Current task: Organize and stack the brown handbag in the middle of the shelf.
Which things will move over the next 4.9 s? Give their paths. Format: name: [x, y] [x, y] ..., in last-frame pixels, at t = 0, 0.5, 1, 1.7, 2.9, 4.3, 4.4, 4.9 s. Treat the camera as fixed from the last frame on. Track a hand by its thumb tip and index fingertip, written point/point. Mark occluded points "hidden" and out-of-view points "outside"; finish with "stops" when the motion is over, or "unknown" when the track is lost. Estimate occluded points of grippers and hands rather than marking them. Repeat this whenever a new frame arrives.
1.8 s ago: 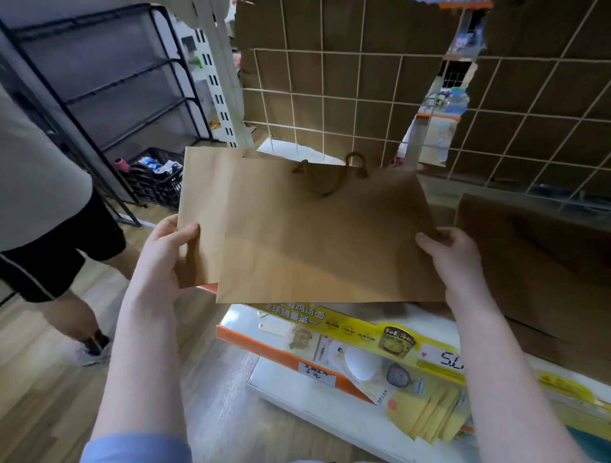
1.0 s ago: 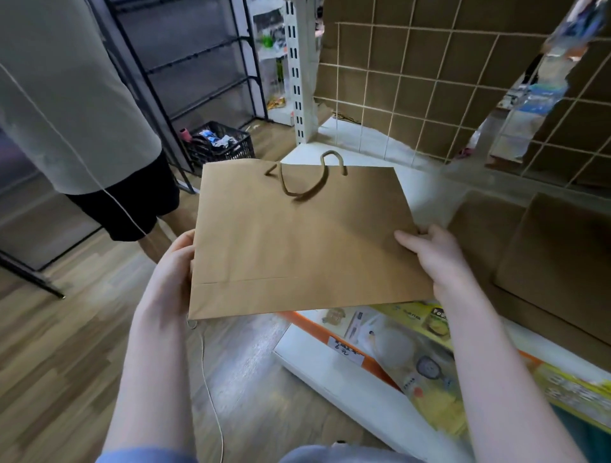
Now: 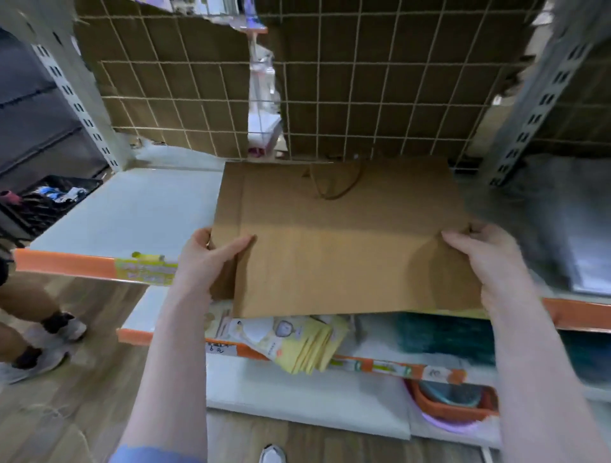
brown paper bags: [344, 237] outside outside outside outside outside stops
left hand: [251, 235]/[233, 234] [589, 289]/[501, 270] outside/[608, 214] outside outside [524, 286]/[492, 265] [487, 289]/[456, 266] [337, 236]/[316, 226]
right hand: [439, 229]/[458, 220] outside outside outside outside outside [596, 266]/[576, 249] [434, 225]/[433, 216]

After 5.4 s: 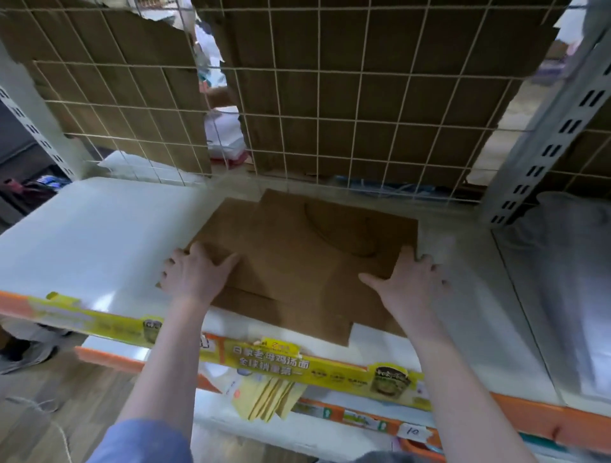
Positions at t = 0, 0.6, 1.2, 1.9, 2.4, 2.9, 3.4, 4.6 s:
brown paper bags: [305, 263] [312, 259] [309, 241] [326, 240] [432, 337] [498, 406] [597, 396] outside
left hand: [237, 252]/[197, 252] [210, 244]/[190, 247] [173, 232]/[171, 228] [150, 245]/[150, 241] [340, 394]/[345, 364] outside outside/[575, 437] outside
right hand: [361, 272]/[408, 249] [354, 270]/[403, 255] [374, 261]/[406, 226] [451, 304]/[487, 258] outside outside outside outside

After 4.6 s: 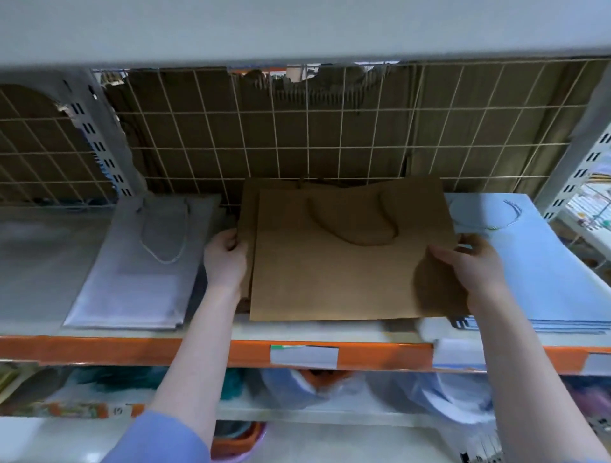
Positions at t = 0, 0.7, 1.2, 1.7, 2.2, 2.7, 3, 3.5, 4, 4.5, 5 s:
brown paper bags: [348, 250] [328, 243] [326, 243] [323, 240] [326, 243] [325, 234] [327, 245] [327, 245] [324, 244] [327, 243] [322, 252]
stack of brown paper bags: [322, 302] [322, 302] [322, 302] [319, 314] [322, 321] [329, 163] [328, 174] [329, 171] [328, 171] hidden hidden
left hand: [243, 242]/[241, 229] [244, 239]/[241, 235] [263, 233]/[238, 243] [265, 233]/[251, 246] [265, 239]/[253, 238] [265, 255]/[240, 215] [266, 260]/[238, 218] [256, 258]/[240, 220] [258, 240]/[232, 212] [265, 213]/[252, 216] [263, 225]/[254, 232]
right hand: [428, 245]/[445, 235] [404, 236]/[411, 232] [382, 236]/[395, 248] [371, 238]/[387, 251] [383, 251]/[388, 248] [394, 235]/[397, 207] [403, 238]/[407, 215] [405, 239]/[407, 216] [400, 239]/[417, 216] [389, 214]/[401, 216] [382, 225]/[397, 230]

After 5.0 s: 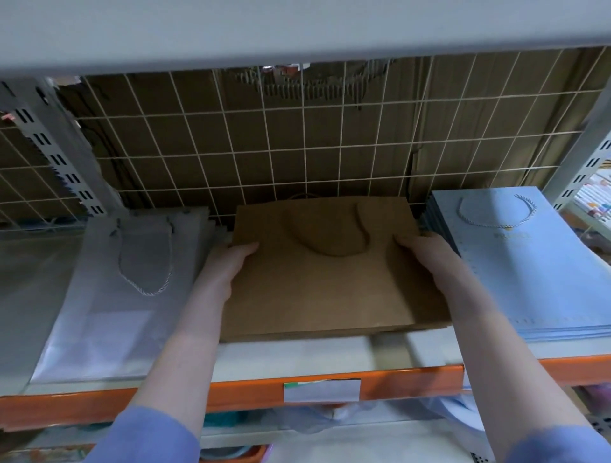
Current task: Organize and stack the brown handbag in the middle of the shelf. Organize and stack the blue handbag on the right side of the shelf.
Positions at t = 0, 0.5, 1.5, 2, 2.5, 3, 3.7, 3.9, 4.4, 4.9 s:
brown paper bags: [329, 265] [325, 257] [320, 257] stops
stack of light blue gift bags: [523, 260] [523, 260] [523, 260] [523, 260] [520, 260] [543, 223] [560, 208] [549, 222] [501, 261] [515, 259]
left hand: [262, 240]/[251, 246] [258, 237]/[244, 207] [332, 259]/[314, 235] [504, 257]/[469, 234] [506, 245]/[480, 247] [521, 223]/[474, 198] [530, 214]/[482, 180] [520, 214]/[488, 189] [475, 250]/[460, 239] [486, 250]/[455, 226]
right hand: [394, 232]/[408, 234] [387, 228]/[402, 206] [453, 249]/[457, 247] [586, 256]/[587, 240] [556, 250]/[569, 256] [591, 223]/[581, 204] outside [597, 206]/[603, 192] [538, 240]/[542, 245] [557, 231]/[569, 229]

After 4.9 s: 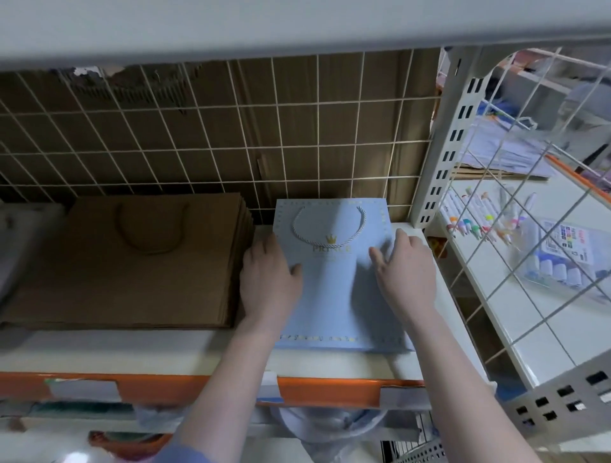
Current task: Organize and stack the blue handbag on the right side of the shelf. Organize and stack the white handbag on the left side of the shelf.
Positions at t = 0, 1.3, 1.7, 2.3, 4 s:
stack of translucent white gift bags: [21, 243] [21, 243] [31, 279] [42, 282] outside
left hand: [296, 262]/[274, 235] outside outside outside outside
right hand: [375, 247]/[395, 244] outside outside/[16, 243] outside/[35, 264] outside

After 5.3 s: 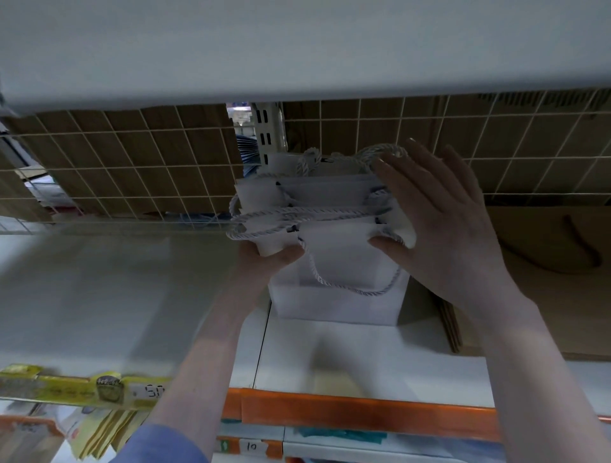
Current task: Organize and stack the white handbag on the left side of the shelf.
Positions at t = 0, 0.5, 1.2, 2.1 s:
stack of translucent white gift bags: [329, 243] [335, 243] [330, 243] [340, 286]
left hand: [307, 258]/[287, 227] [300, 249]/[288, 227] [299, 240]/[292, 225] [303, 268]/[302, 264]
right hand: [372, 230]/[382, 163] [378, 228]/[435, 145] [371, 205]/[369, 197] [375, 265]/[383, 262]

